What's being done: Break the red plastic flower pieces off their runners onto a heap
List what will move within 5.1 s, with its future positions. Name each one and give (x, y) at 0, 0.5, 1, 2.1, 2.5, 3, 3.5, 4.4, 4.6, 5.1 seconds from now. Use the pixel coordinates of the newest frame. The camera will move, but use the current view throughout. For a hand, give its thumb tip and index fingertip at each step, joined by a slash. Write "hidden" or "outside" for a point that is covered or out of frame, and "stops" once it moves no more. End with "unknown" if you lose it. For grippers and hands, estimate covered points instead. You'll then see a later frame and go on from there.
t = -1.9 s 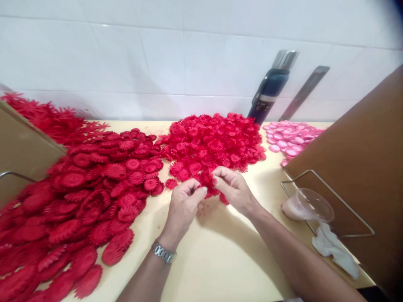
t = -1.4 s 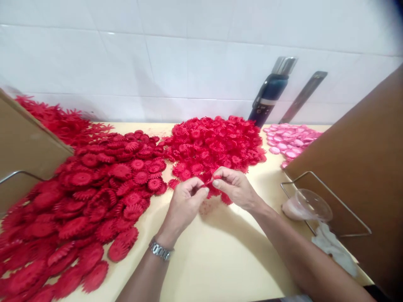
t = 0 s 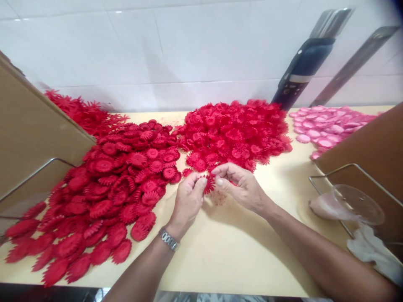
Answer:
red flower piece stack: (209, 183) (209, 190) (209, 188) (207, 189) (206, 189) (204, 189) (209, 190) (211, 186) stops
left hand: (208, 178)/(205, 187) (207, 180)/(202, 196) (213, 183)/(209, 187) (209, 184)/(208, 188) (207, 188)/(208, 186) (201, 178)/(196, 194) (209, 182)/(207, 196) (209, 186)/(208, 194) (208, 184)/(202, 195) (211, 186)/(207, 197)
right hand: (217, 179)/(213, 176) (209, 190)/(214, 189) (213, 190)/(209, 186) (217, 181)/(210, 181) (216, 181)/(210, 181) (216, 181)/(211, 184) (213, 185)/(213, 188) (214, 184)/(211, 183) (216, 182)/(213, 181) (213, 188)/(215, 193)

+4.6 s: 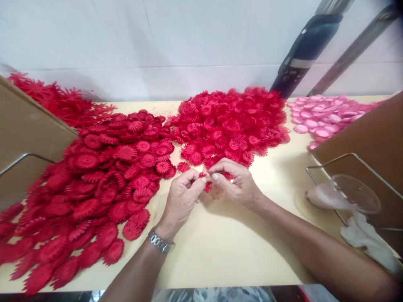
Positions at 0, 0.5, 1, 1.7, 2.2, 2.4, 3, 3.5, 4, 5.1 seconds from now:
red flower piece stack: (207, 182) (208, 181) (207, 179) (210, 180) (210, 182) (210, 182) (202, 178) (205, 182) (206, 178) (197, 173)
left hand: (205, 179)/(198, 190) (208, 181)/(203, 192) (208, 183)/(205, 189) (212, 184)/(212, 181) (212, 180)/(208, 182) (211, 181)/(208, 182) (206, 178)/(201, 182) (208, 176)/(203, 190) (210, 180)/(206, 184) (196, 173)/(193, 173)
right hand: (213, 176)/(210, 176) (210, 183)/(212, 188) (212, 181)/(212, 184) (213, 174)/(222, 185) (211, 175)/(225, 186) (209, 176)/(223, 187) (214, 172)/(214, 182) (208, 180)/(211, 182) (211, 178)/(207, 179) (228, 159)/(228, 164)

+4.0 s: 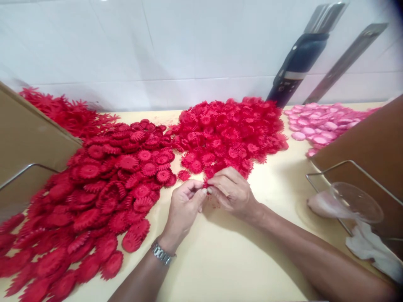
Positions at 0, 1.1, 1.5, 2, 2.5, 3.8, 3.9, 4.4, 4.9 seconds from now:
red flower piece stack: (206, 187) (197, 182) (211, 185) (209, 187) (211, 187) (204, 192) (204, 192) (209, 198) (207, 217)
left hand: (210, 189)/(206, 193) (196, 182)/(194, 182) (204, 185)/(205, 180) (204, 186)/(204, 186) (213, 191)/(211, 193) (199, 190)/(193, 194) (200, 190)/(193, 193) (210, 198)/(204, 202) (202, 212)/(198, 219)
right hand: (211, 187)/(207, 188) (227, 168)/(227, 173) (214, 182)/(215, 187) (209, 184)/(213, 191) (208, 185)/(220, 195) (213, 190)/(220, 199) (213, 191)/(219, 199) (208, 204)/(218, 207) (215, 218)/(220, 221)

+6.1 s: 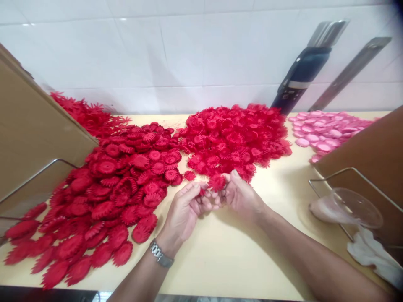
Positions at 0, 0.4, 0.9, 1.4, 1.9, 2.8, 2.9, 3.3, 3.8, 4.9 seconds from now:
red flower piece stack: (203, 192) (207, 192) (212, 191) (211, 197) (200, 187) (208, 190) (209, 191) (208, 191) (209, 191) (213, 194)
left hand: (203, 186)/(207, 188) (204, 188)/(210, 190) (211, 193)/(208, 199) (212, 198)/(208, 201) (200, 191)/(194, 195) (205, 181)/(215, 185) (210, 186)/(216, 186) (206, 189)/(208, 191) (204, 189)/(207, 190) (212, 196)/(210, 201)
right hand: (229, 172)/(217, 188) (214, 186)/(217, 193) (212, 191)/(222, 202) (217, 190)/(221, 205) (222, 182)/(224, 195) (215, 188)/(205, 188) (217, 187)/(206, 186) (214, 192)/(209, 187) (213, 190)/(211, 190) (210, 199)/(218, 200)

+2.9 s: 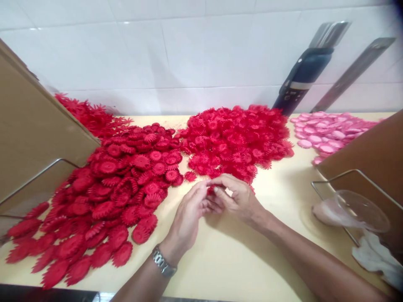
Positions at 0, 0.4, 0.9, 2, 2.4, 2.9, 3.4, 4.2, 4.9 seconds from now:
red flower piece stack: (210, 191) (208, 192) (209, 191) (213, 195) (209, 196) (175, 179) hidden hidden hidden
left hand: (210, 187)/(217, 187) (207, 190)/(209, 192) (204, 189)/(207, 191) (212, 197)/(210, 201) (206, 196)/(205, 202) (182, 183)/(178, 192) (202, 164)/(205, 158) (193, 188)/(196, 195) (196, 194)/(201, 202)
right hand: (217, 188)/(206, 187) (214, 193)/(209, 188) (214, 191)/(212, 191) (210, 199)/(218, 201) (211, 200)/(216, 203) (231, 177)/(238, 185) (250, 170)/(248, 174) (230, 181)/(229, 173) (209, 136)/(207, 127)

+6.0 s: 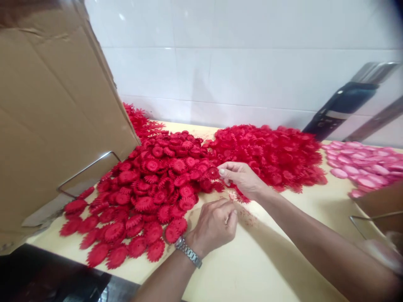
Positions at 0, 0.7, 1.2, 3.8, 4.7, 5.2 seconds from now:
red flower piece stack: (213, 174) outside outside (313, 223) (233, 216) (231, 212)
left hand: (231, 213)/(234, 223) (234, 204)/(234, 205) (227, 204)/(231, 203) (224, 231)/(230, 233) (208, 237)/(216, 238) (215, 229)/(219, 230)
right hand: (218, 173)/(219, 176) outside outside (340, 244)/(331, 236) (244, 219)/(243, 222) (241, 216)/(243, 222)

